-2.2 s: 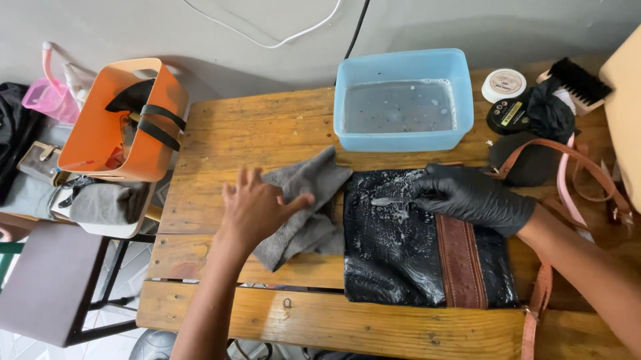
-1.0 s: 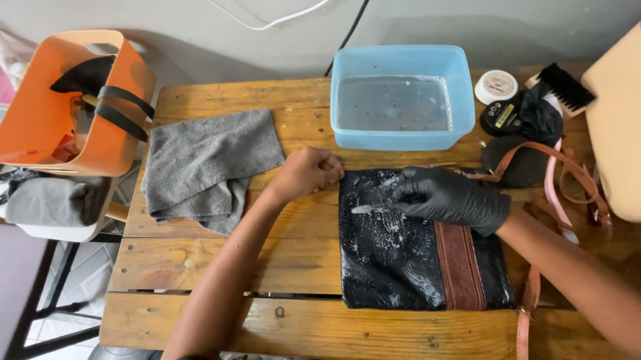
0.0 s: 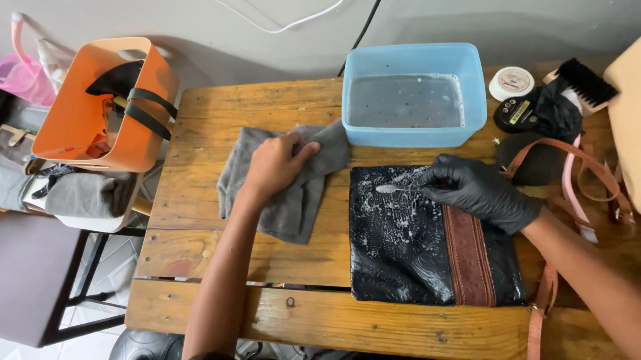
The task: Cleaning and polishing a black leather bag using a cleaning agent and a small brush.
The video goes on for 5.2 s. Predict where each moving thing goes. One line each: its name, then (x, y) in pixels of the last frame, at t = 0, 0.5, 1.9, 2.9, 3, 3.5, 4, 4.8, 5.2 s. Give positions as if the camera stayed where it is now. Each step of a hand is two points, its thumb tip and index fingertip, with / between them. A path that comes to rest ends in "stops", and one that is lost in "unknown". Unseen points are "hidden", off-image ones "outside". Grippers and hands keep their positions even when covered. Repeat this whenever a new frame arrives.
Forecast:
gray microfiber cloth: (283, 180) (294, 185) (264, 171) stops
small clear toothbrush: (402, 189) (401, 189) (374, 212) (434, 216) (436, 195) (442, 188) (436, 175) (440, 179) (438, 180)
left hand: (316, 147)/(300, 154) (342, 170)/(330, 164) (353, 172)/(353, 167) (354, 171)/(347, 171) stops
right hand: (422, 188)/(422, 183) (422, 189)/(421, 182) (391, 214)/(382, 200) (456, 214)/(449, 212) (457, 196)/(453, 196) (461, 189)/(460, 189) (454, 178)/(455, 175) (460, 183)/(464, 184) (461, 186)/(465, 187)

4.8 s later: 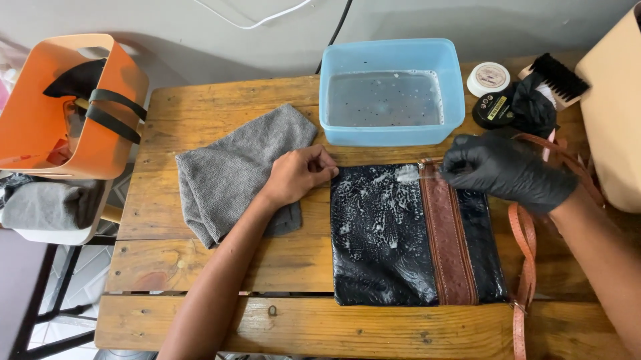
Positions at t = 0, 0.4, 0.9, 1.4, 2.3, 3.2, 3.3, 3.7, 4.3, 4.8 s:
small clear toothbrush: (422, 177) (420, 178) (422, 167) (422, 168) (411, 186) (411, 192) (415, 180) (412, 191) (415, 183) (414, 180)
right hand: (442, 181)/(446, 181) (443, 184)/(447, 184) (443, 174)/(444, 173) (440, 174)/(440, 169) (430, 201)/(425, 173) (433, 215)/(426, 206) (430, 200)/(430, 192) (424, 212)/(426, 205) (430, 207)/(427, 200) (422, 206)/(423, 200)

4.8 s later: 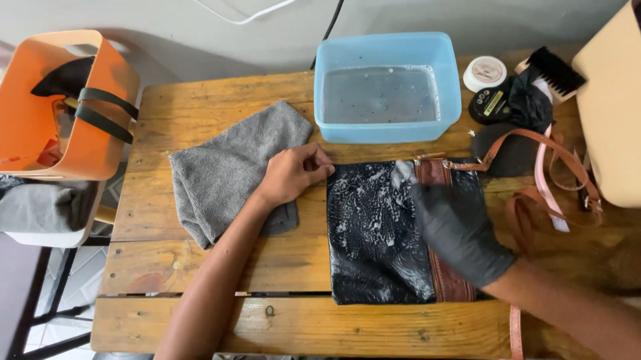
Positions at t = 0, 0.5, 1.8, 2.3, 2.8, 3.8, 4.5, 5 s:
small clear toothbrush: (410, 176) (409, 175) (404, 176) (378, 202) (361, 231) (411, 98) (406, 89) (450, 112)
right hand: (418, 203)/(419, 196) (423, 188)/(432, 192) (412, 204)/(401, 189) (404, 236)/(397, 226) (398, 231)/(400, 215) (427, 119)/(429, 108) (417, 94)/(421, 92) (467, 127)/(463, 124)

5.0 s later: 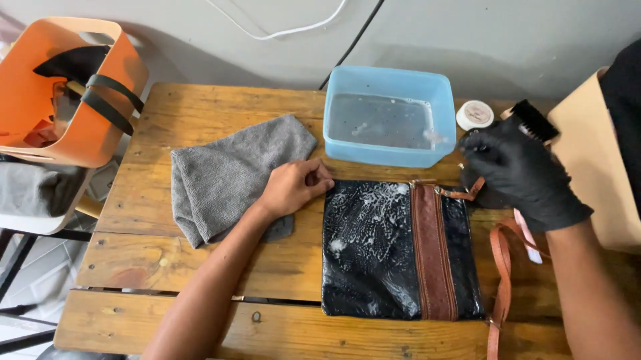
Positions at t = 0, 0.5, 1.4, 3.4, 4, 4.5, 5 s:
small clear toothbrush: (448, 141) (419, 215) (414, 212) (420, 252) (373, 241) (343, 195) (349, 193)
left hand: (331, 184)/(324, 184) (331, 184)/(322, 182) (330, 185)/(323, 184) outside (324, 182)/(321, 178) (310, 168)/(321, 161) (311, 168)/(321, 161)
right hand: (462, 156)/(459, 153) (447, 214)/(433, 206) (436, 219)/(434, 226) (434, 244)/(445, 248) (390, 238)/(394, 232) (358, 202)/(360, 195) (364, 201)/(366, 195)

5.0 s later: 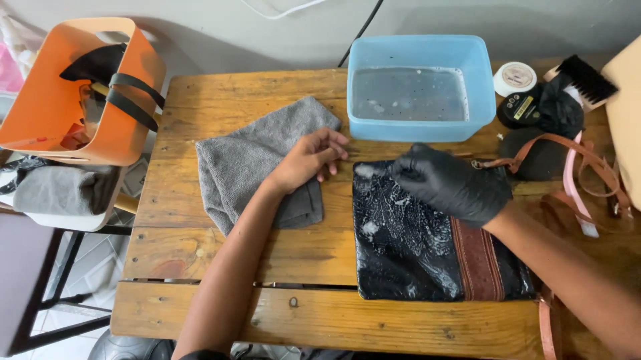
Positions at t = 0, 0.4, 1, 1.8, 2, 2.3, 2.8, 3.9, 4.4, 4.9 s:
small clear toothbrush: (379, 171) (379, 175) (411, 210) (447, 237) (433, 248) (401, 235) (404, 231) (392, 103) (385, 101) (404, 112)
left hand: (336, 148)/(346, 140) (342, 157)/(348, 148) (356, 169)/(350, 160) (357, 168)/(358, 160) (356, 168)/(358, 161) (356, 168)/(357, 158) (356, 168)/(357, 157) (357, 168)/(358, 161) (358, 166)/(353, 150) (355, 132)/(355, 117)
right hand: (395, 178)/(397, 172) (394, 177)/(393, 169) (435, 212)/(428, 206) (473, 235)/(472, 230) (453, 237)/(453, 238) (423, 231)/(414, 218) (420, 222)/(414, 215) (412, 93)/(406, 90) (390, 110)/(391, 102) (411, 108)/(411, 102)

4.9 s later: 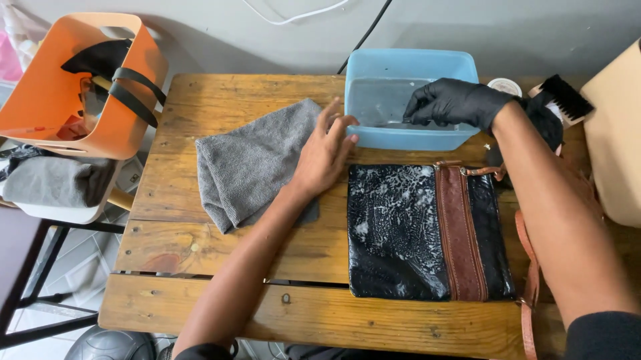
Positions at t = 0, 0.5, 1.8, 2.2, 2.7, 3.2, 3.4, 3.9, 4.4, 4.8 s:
small clear toothbrush: (401, 123) (392, 101) (399, 127) (383, 104) (390, 89) (404, 91) (375, 117) (384, 91) (429, 119) (454, 129)
left hand: (355, 137)/(356, 124) (352, 140)/(357, 126) (365, 148)/(343, 117) (358, 137)/(343, 119) (353, 130)/(343, 120) (349, 127)/(344, 119) (347, 126)/(343, 119) (349, 127)/(343, 121) (339, 124)/(337, 131) (342, 144)/(331, 160)
right hand: (407, 120)/(408, 114) (399, 107)/(397, 101) (410, 120)/(404, 120) (398, 113)/(392, 102) (405, 97)/(401, 90) (418, 90)/(415, 94) (391, 118)/(385, 115) (398, 92)/(390, 86) (448, 121)/(443, 118) (478, 130)/(466, 125)

